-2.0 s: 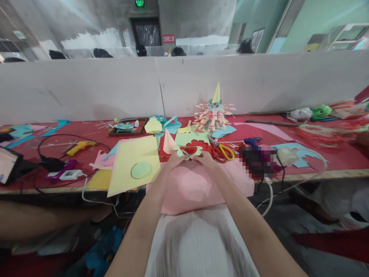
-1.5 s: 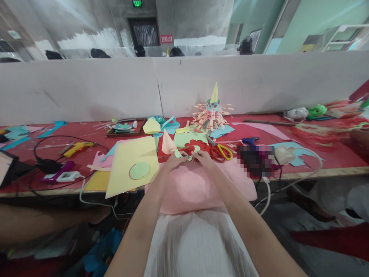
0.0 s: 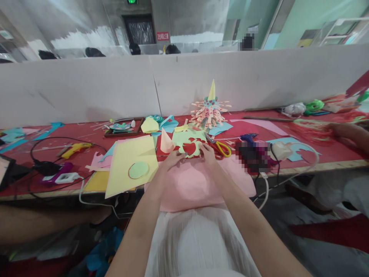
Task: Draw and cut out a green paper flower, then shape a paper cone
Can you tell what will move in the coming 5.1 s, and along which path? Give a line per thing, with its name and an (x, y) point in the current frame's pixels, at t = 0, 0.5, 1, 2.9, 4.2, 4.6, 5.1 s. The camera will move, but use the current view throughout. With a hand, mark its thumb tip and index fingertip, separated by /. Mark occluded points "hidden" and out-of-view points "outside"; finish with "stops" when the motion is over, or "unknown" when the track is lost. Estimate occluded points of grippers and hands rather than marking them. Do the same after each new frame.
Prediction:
left hand: (188, 154)/(184, 158) (186, 153)/(188, 151) (191, 156)/(187, 155) (184, 148)/(187, 153) (175, 145)/(176, 148) stops

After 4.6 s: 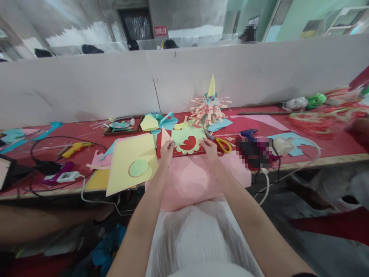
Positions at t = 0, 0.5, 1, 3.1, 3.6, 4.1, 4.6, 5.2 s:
green paper flower ring: (189, 143) (189, 144) (188, 143) (182, 144) (180, 147) stops
pink paper cone: (165, 138) (165, 138) (165, 138) (165, 138) (165, 138) (165, 138) (178, 139) (179, 138)
left hand: (173, 142)/(175, 143) (175, 142)/(176, 144) (175, 142)/(176, 144) (171, 145)/(169, 138) (169, 145)/(169, 139) (169, 146)/(170, 140) (177, 144)/(173, 137) (180, 147)/(173, 135)
right hand: (200, 141)/(200, 141) (200, 141)/(201, 141) (200, 140)/(201, 141) (190, 143)/(191, 145) (191, 141)/(192, 137) (192, 144)/(190, 140) (190, 146)/(187, 143) (189, 148)/(185, 146)

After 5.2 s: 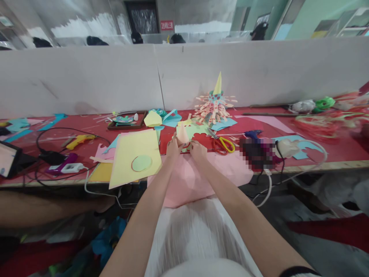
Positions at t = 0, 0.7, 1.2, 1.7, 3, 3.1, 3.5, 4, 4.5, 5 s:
green paper flower ring: (184, 146) (183, 145) (182, 145) (182, 145) (184, 144) (185, 143) (190, 145) (185, 148) (182, 146) (180, 138)
left hand: (183, 144)/(177, 132) (172, 139)/(173, 134) (172, 141)/(173, 137) (169, 142)/(171, 136) (173, 140)/(175, 137) (176, 139)/(176, 135) (193, 147)/(188, 141) (169, 140)/(171, 139) (174, 145)/(174, 145) (169, 138)/(169, 139)
right hand: (192, 146)/(188, 143) (193, 145)/(188, 135) (188, 146)/(190, 130) (189, 147)/(189, 131) (193, 139)/(195, 135) (194, 139)/(195, 135) (194, 140)/(195, 135) (193, 140)/(192, 135) (191, 139)/(189, 133) (193, 133)/(191, 128)

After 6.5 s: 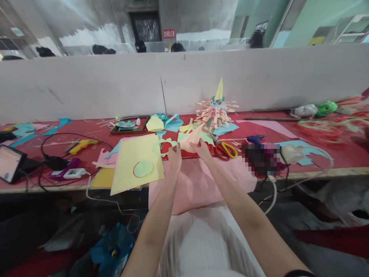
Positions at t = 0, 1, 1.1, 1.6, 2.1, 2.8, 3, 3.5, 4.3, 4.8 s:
pink paper cone: (193, 138) (194, 139) (195, 141) (193, 140) (189, 134) (192, 116) (191, 114) (194, 119) (195, 122) (198, 121)
red and yellow scissors: (224, 148) (223, 146) (222, 145) (224, 143) (214, 147) (203, 161) stops
left hand: (178, 144)/(178, 146) (189, 149)/(187, 149) (190, 150)/(188, 150) (190, 149)/(186, 150) (188, 145)/(183, 147) (191, 125)/(189, 131) (191, 124)/(190, 130) (196, 130)/(193, 137) (197, 134)/(194, 140) (199, 133)/(196, 140)
right hand: (190, 142)/(192, 140) (222, 153)/(228, 149) (222, 151)/(229, 148) (224, 149)/(226, 145) (208, 140)/(207, 150) (197, 153)/(196, 165) (196, 155)/(196, 165) (196, 154)/(196, 164) (195, 157)/(199, 166) unknown

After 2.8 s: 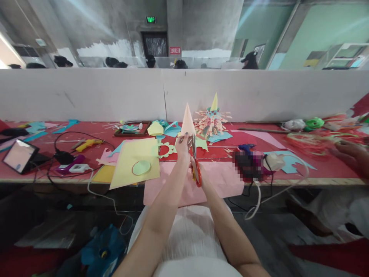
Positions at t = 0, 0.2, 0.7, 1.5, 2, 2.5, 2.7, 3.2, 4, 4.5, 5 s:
left hand: (187, 131)/(185, 137) (187, 130)/(185, 136) (190, 136)/(187, 142) (191, 139)/(188, 144) (192, 138)/(189, 144) (192, 139)/(188, 144) (192, 139)/(189, 144) (188, 140)/(188, 141) (184, 139)/(184, 140) (189, 142)/(190, 144) (187, 141)/(189, 142)

